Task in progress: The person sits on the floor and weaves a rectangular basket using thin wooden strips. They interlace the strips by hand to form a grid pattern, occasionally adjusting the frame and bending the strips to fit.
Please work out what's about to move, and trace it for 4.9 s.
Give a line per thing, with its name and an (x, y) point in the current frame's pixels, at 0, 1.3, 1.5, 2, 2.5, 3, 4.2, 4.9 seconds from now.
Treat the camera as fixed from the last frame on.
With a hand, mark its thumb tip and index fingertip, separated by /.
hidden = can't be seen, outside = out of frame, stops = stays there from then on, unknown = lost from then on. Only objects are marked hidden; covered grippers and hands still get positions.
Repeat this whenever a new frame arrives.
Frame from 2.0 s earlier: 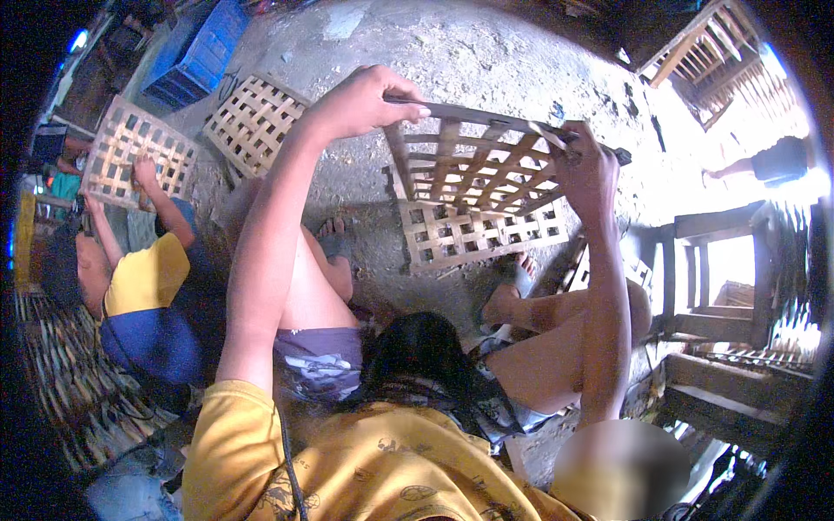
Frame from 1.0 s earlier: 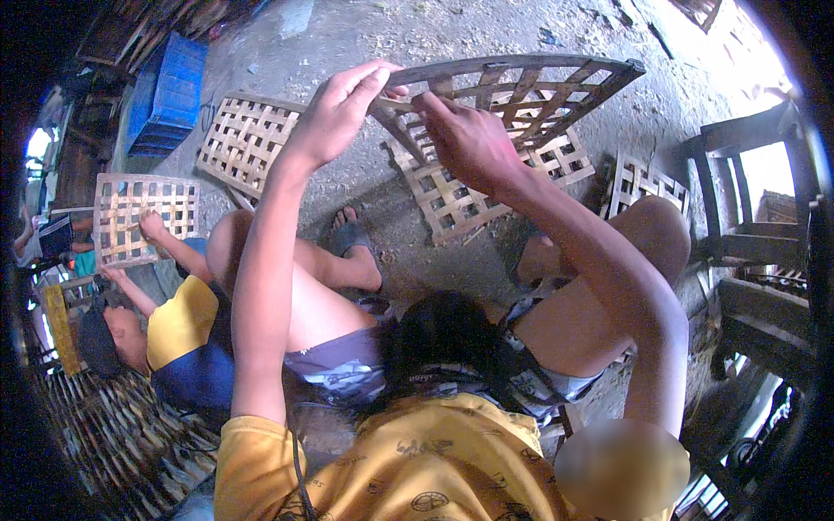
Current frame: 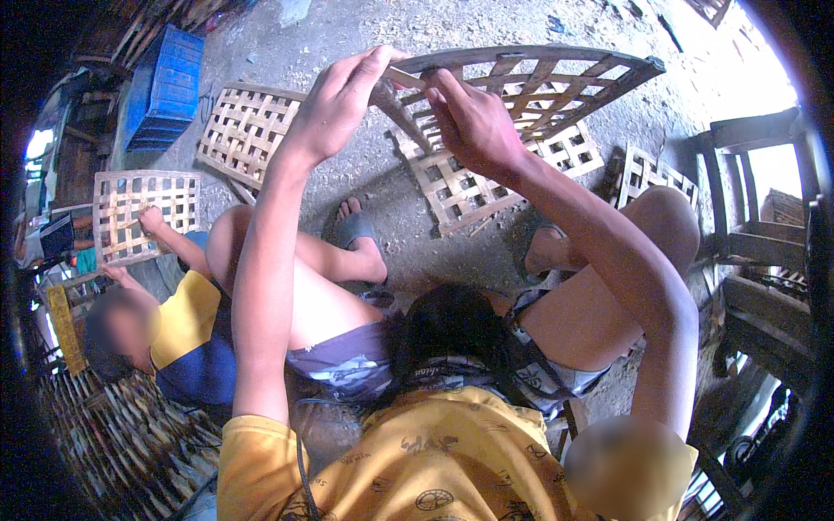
woven bamboo lattice panel: (519, 94) (517, 96) (513, 98) (512, 94) (499, 100) (496, 87) (474, 83) (469, 84)
small flat scraping tool: (407, 78) (448, 118) (424, 113) (403, 93) (460, 125) (433, 97) (443, 76) (457, 112)
left hand: (381, 53)/(407, 58) (387, 50)/(397, 56) (387, 57)/(395, 64) (387, 57)/(393, 62) (387, 58)/(387, 63) (402, 58)/(394, 64) (388, 65)/(381, 61) (386, 70)/(382, 72)
right hand: (427, 101)/(434, 88) (460, 130)/(451, 122) (446, 128)/(439, 109) (434, 116)/(420, 92) (474, 136)/(475, 131) (461, 116)/(447, 91) (461, 98)/(464, 90) (471, 116)/(478, 114)

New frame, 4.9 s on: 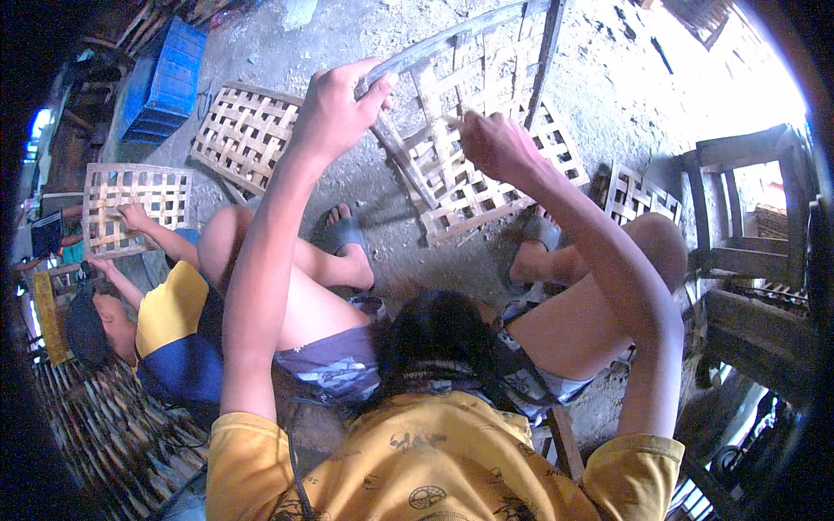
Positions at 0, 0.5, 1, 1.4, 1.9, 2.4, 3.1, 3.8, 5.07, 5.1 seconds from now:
small flat scraping tool: (453, 124) (456, 146) (447, 125) (448, 112) (455, 103) (460, 92) (444, 89) (447, 100) (437, 113) (447, 128)
left hand: (393, 79)/(387, 80) (398, 80)/(394, 82) (402, 79)/(395, 82) (396, 80)/(391, 80) (396, 87)/(393, 88) (398, 83)/(395, 87) (396, 86)/(391, 91) (401, 92)/(394, 94) stops
right hand: (466, 129)/(473, 127) (465, 147)/(471, 142) (465, 135)/(469, 132) (461, 120)/(471, 123) (470, 106)/(479, 117) (471, 97)/(473, 101) (465, 118)/(468, 105) (466, 113)/(473, 114) (459, 131)/(464, 126) (461, 138)/(466, 134)

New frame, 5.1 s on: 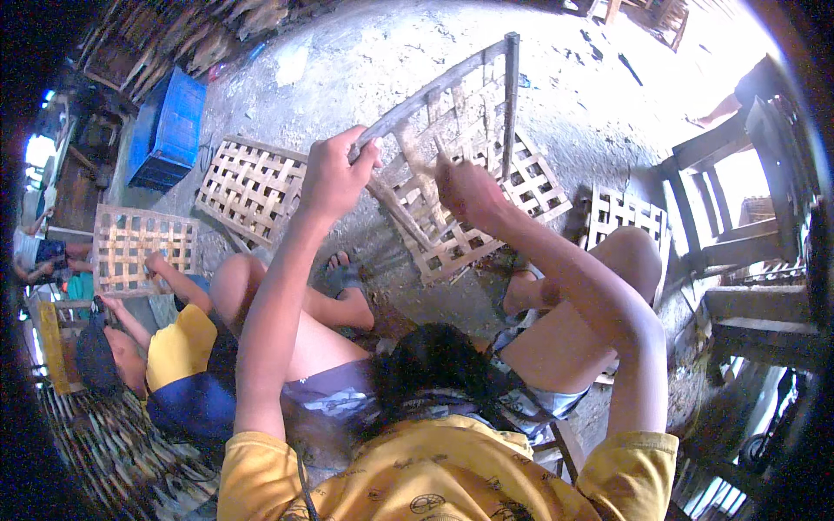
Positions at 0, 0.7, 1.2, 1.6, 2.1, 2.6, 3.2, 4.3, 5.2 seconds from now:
small flat scraping tool: (426, 169) (410, 149) (429, 174) (427, 165) (409, 142) (426, 151) (426, 140) (422, 162) (418, 154)
right hand: (440, 178)/(444, 173) (428, 166)/(436, 159) (445, 175)/(450, 173) (443, 173)/(449, 170) (431, 160)/(438, 157) (441, 166)/(448, 160) (433, 148)/(444, 149) (436, 171)/(446, 170) (437, 165)/(445, 169)

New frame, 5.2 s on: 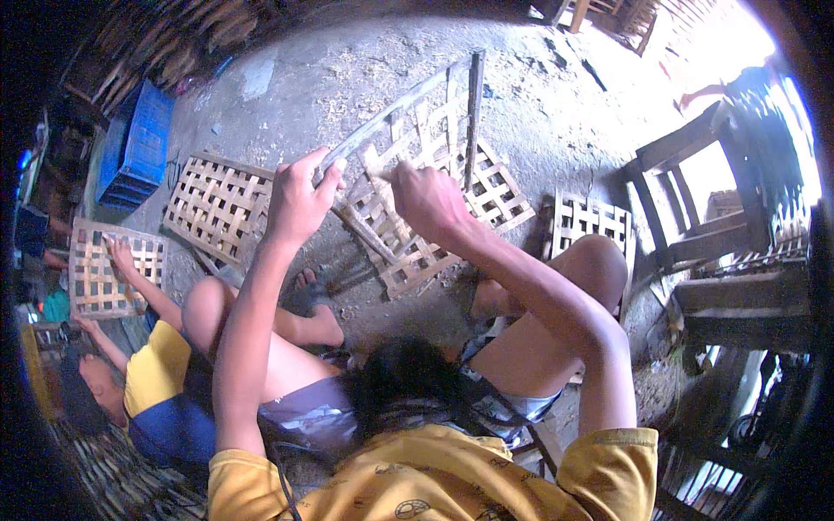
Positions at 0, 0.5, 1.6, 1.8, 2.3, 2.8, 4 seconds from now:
small flat scraping tool: (380, 173) (379, 154) (374, 167) (380, 171) (396, 185) (382, 159) (408, 127)
right hand: (399, 185)/(408, 187) (398, 163)/(409, 172) (395, 175)/(404, 175) (395, 174)/(406, 178) (407, 182)/(417, 188) (398, 163)/(410, 169) (413, 134)/(422, 143)

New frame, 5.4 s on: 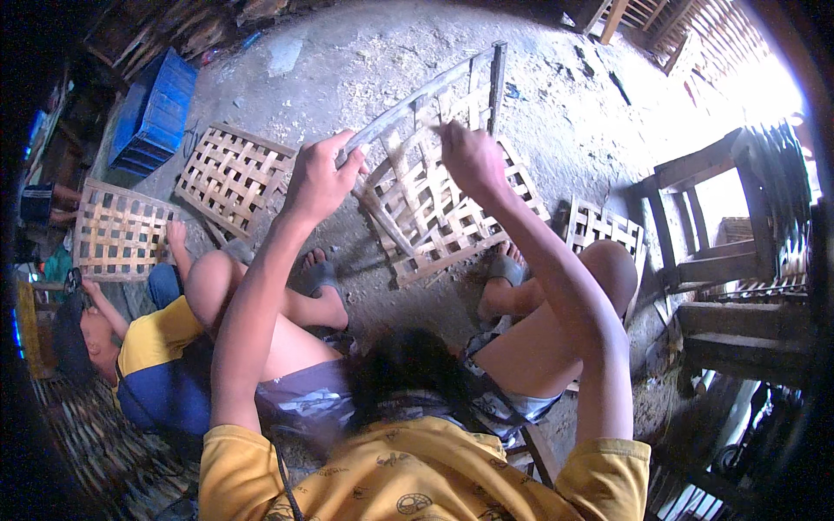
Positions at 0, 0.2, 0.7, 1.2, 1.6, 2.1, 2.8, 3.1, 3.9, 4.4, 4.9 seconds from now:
small flat scraping tool: (435, 128) (436, 151) (441, 115) (439, 128) (437, 105) (444, 142) (444, 120) (434, 137) (444, 141) (440, 140) (450, 145)
right hand: (445, 135)/(451, 151) (443, 150)/(453, 164) (450, 121)/(455, 136) (449, 135)/(460, 153) (444, 117)/(450, 132) (440, 139)/(453, 151) (448, 125)/(452, 138) (443, 140)/(451, 154) (455, 139)/(460, 150) (451, 137)/(463, 155) (456, 146)/(465, 165)

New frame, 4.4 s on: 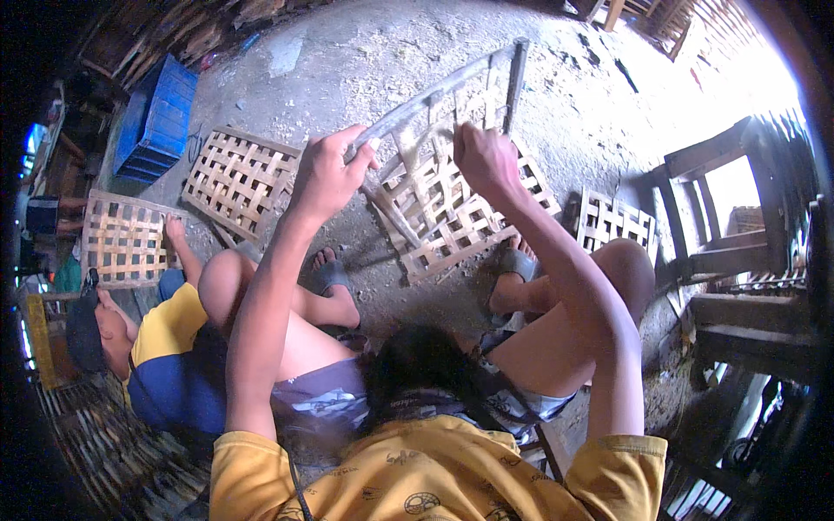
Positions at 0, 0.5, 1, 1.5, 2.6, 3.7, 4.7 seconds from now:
woven bamboo lattice panel: (440, 138) (453, 136) (462, 134) (458, 136) (454, 135) (453, 142) (442, 148)
small flat scraping tool: (447, 134) (458, 138) (461, 145) (453, 153) (459, 159) (523, 114) (494, 102)
left hand: (377, 141)/(373, 151) (384, 141)/(381, 148) (383, 139)/(382, 142) (371, 140)/(369, 142) (386, 138)/(382, 141) (384, 149)/(381, 142) (373, 163)/(373, 171)
right hand: (459, 131)/(471, 148) (464, 140)/(474, 158) (461, 130)/(470, 147) (456, 165)/(458, 169) (465, 163)/(469, 166) (521, 110)/(517, 132) (497, 96)/(485, 120)

